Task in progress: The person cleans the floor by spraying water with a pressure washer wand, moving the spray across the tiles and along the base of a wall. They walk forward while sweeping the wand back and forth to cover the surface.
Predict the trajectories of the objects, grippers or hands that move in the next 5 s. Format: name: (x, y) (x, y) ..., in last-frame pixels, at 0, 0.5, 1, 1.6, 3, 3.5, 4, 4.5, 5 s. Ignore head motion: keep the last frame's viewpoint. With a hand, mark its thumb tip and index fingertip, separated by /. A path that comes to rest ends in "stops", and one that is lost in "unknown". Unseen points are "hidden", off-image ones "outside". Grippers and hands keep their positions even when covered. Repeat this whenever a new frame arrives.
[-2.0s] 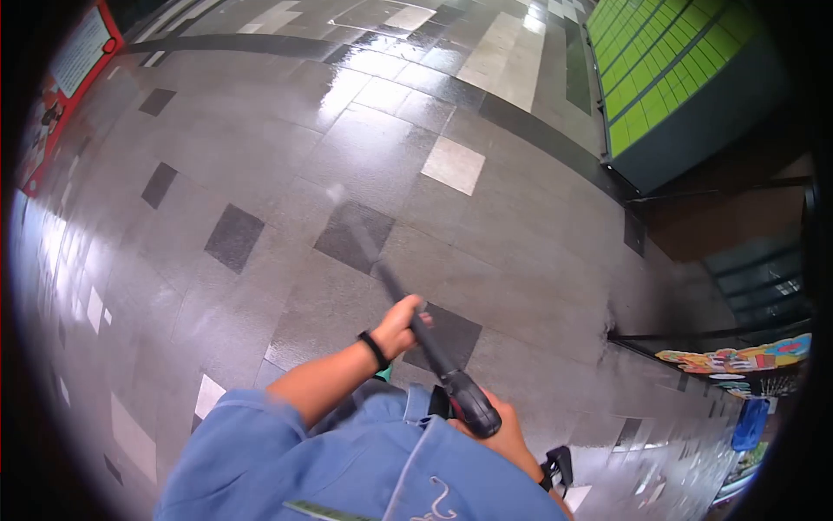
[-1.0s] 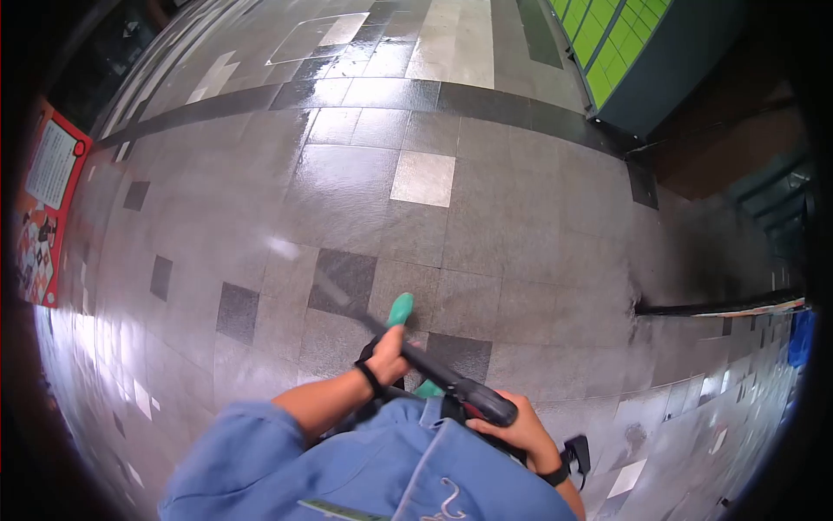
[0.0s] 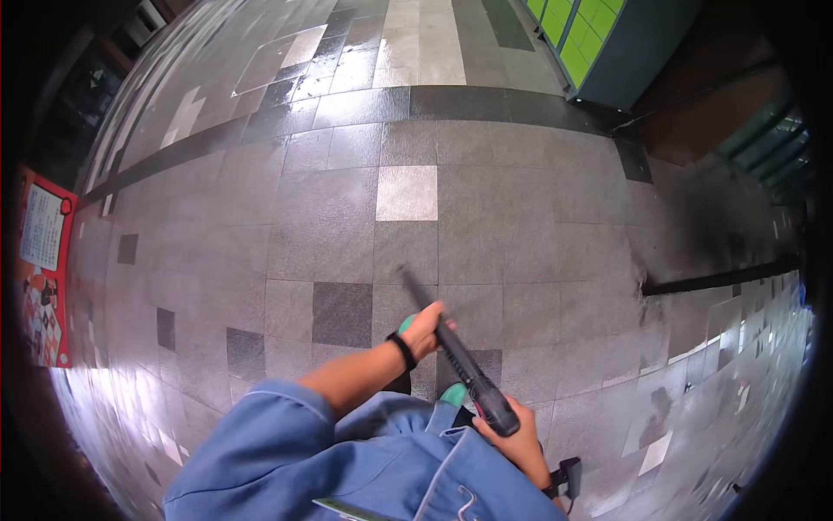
black pressure washer wand: (444, 335) (405, 355) (438, 281) (370, 353) (520, 320) (425, 453) (500, 460) (339, 514) (324, 453)
left hand: (443, 306)/(441, 314) (386, 327)/(392, 337) (441, 252)/(438, 260) (352, 342)/(360, 348) (534, 295)/(528, 308) (399, 426)/(411, 425) (512, 451)/(512, 454) (334, 490)/(348, 491) (337, 412)/(349, 417)
right hand: (478, 423)/(492, 395) (456, 406)/(462, 378) (446, 366)/(459, 349) (427, 366)/(428, 356) (500, 436)/(533, 407) (493, 481)/(494, 468) outside outside outside/(343, 518)

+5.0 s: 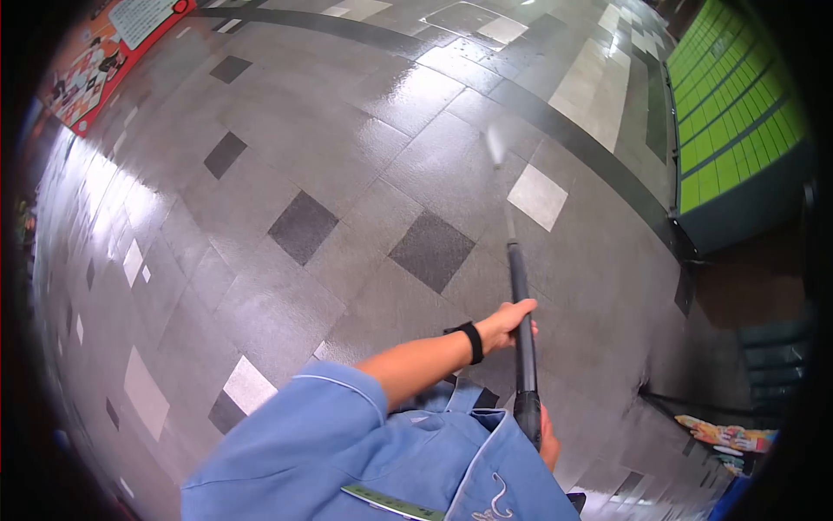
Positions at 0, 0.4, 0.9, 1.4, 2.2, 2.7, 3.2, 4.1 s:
black pressure washer wand: (525, 332) (424, 305) (475, 198) (335, 196) (366, 248) (411, 286) (371, 203) (397, 146)
left hand: (535, 303)/(531, 315) (414, 286)/(426, 295) (488, 183)/(487, 197) (215, 283)/(226, 309) (235, 292)/(248, 315) (429, 248)/(430, 264) (389, 186)/(392, 196) (429, 136)/(422, 145)
right hand: (514, 428)/(539, 403) (535, 345)/(530, 330) (432, 301)/(462, 288) (365, 286)/(387, 254) (375, 354)/(402, 325) (387, 385)/(417, 368) (337, 263)/(365, 243) (323, 188)/(360, 183)

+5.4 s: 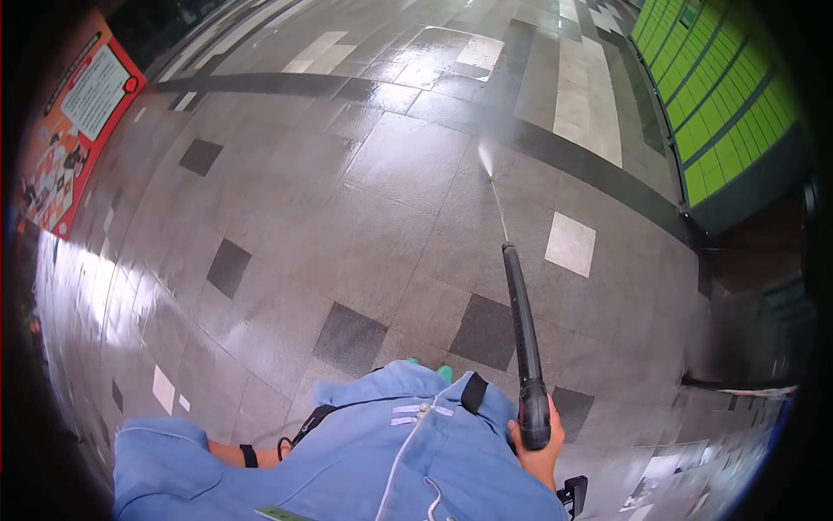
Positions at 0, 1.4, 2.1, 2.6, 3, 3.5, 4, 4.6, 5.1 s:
black pressure washer wand: (525, 328) (492, 340) (515, 351) (569, 368) (458, 314) (463, 270) (426, 220) (250, 303) (229, 291)
left hand: (306, 429)/(314, 445) (304, 436)/(311, 450) (330, 333)/(331, 342) (554, 348)/(552, 366) (455, 293)/(460, 301) (463, 252)/(462, 265) (438, 208)/(438, 224) (254, 283)/(262, 293) (243, 269)/(246, 274)
right hand: (512, 425)/(543, 396) (502, 436)/(529, 401) (510, 448)/(541, 421) (544, 454)/(551, 448) (508, 382)/(511, 369) (477, 316)/(485, 312) (410, 282)/(430, 273) (266, 350)/(273, 332) (222, 331)/(228, 313)

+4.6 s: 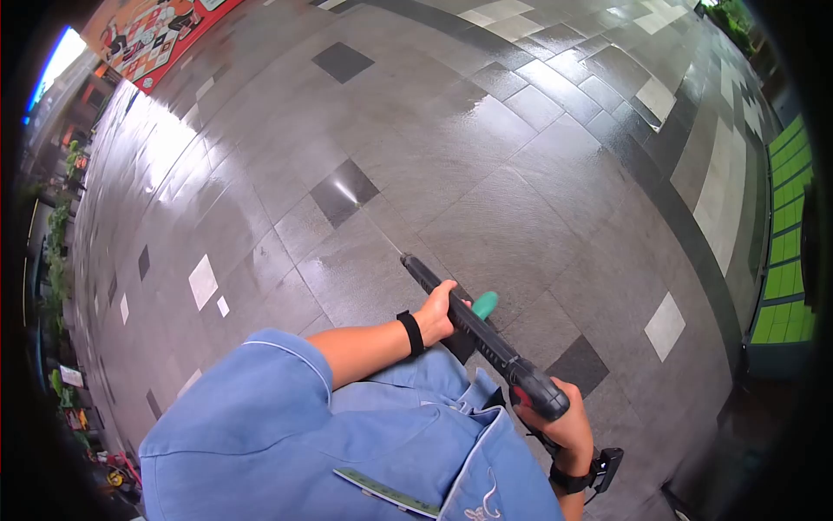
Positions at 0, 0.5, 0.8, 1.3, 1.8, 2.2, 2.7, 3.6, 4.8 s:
black pressure washer wand: (469, 322) (425, 283) (399, 222) (376, 154) (371, 140) (376, 146) (408, 245) (360, 235) (348, 149)
left hand: (457, 283)/(459, 295) (432, 249)/(432, 254) (410, 206)/(410, 213) (390, 148)/(390, 156) (386, 138)/(386, 146) (390, 143)/(390, 150) (422, 228)/(424, 236) (378, 212)/(380, 222) (349, 148)/(356, 161)
right hand: (517, 413)/(527, 391) (442, 363)/(455, 339) (406, 277)/(422, 254) (371, 183)/(385, 163) (362, 155)/(377, 139) (368, 166)/(385, 151) (393, 301)/(416, 285) (341, 292)/(362, 269) (359, 143)/(373, 145)

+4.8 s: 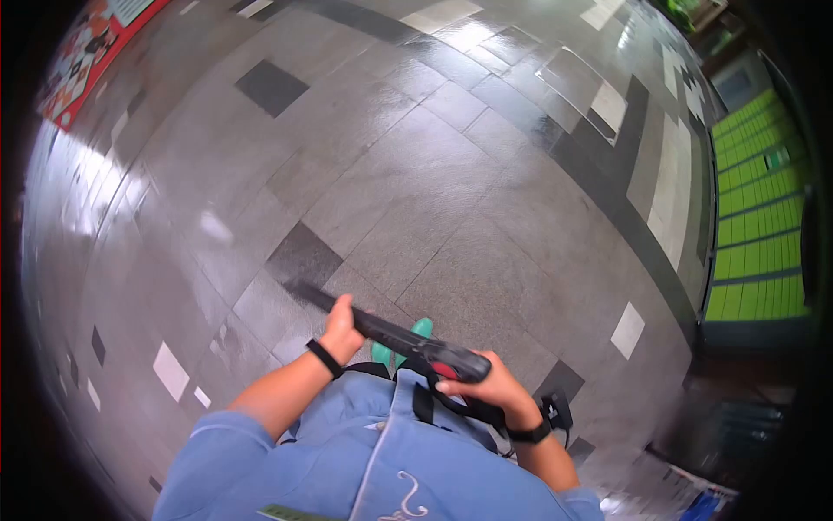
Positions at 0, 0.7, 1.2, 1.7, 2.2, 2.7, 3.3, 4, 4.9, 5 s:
black pressure washer wand: (377, 330) (597, 309) (425, 253) (440, 179) (398, 176) (395, 170) (382, 140) (362, 106) (356, 112) (360, 116)
left hand: (354, 293)/(361, 301) (608, 286)/(600, 292) (397, 227)/(400, 234) (447, 166)/(445, 179) (405, 162)/(404, 173) (400, 157)/(401, 169) (386, 132)/(388, 144) (367, 102)/(364, 110) (361, 107)/(363, 116) (364, 111)/(365, 120)
right hand: (446, 390)/(451, 373) (557, 382)/(578, 374) (514, 293)/(513, 282) (460, 251)/(472, 239) (412, 232)/(426, 225) (405, 213)/(420, 208) (397, 170)/(410, 166) (370, 122)/(381, 120) (365, 127)/(377, 123) (367, 133)/(379, 130)

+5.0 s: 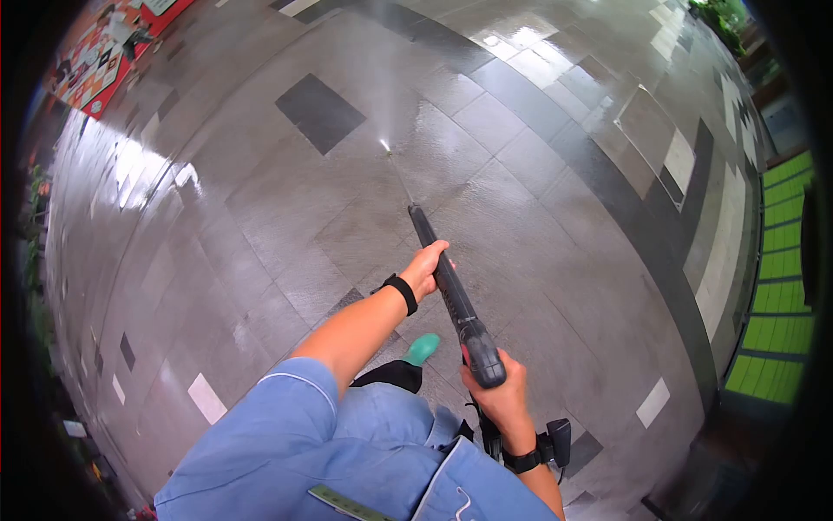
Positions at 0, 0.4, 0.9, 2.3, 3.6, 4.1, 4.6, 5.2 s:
black pressure washer wand: (449, 284) (530, 469) outside (470, 447) (660, 469) (667, 409) (678, 450) (662, 391)
left hand: (448, 246)/(448, 253) (549, 437)/(543, 437) (478, 498)/(477, 493) (472, 393)/(466, 397) (665, 461)/(657, 459) (658, 384)/(651, 391) (681, 441)/(675, 440) (653, 362)/(645, 371)
right hand: (468, 373)/(482, 359) outside outside outside/(491, 511) (643, 490)/(641, 493) (666, 459)/(662, 457) (669, 468)/(666, 473) (667, 439)/(665, 434)

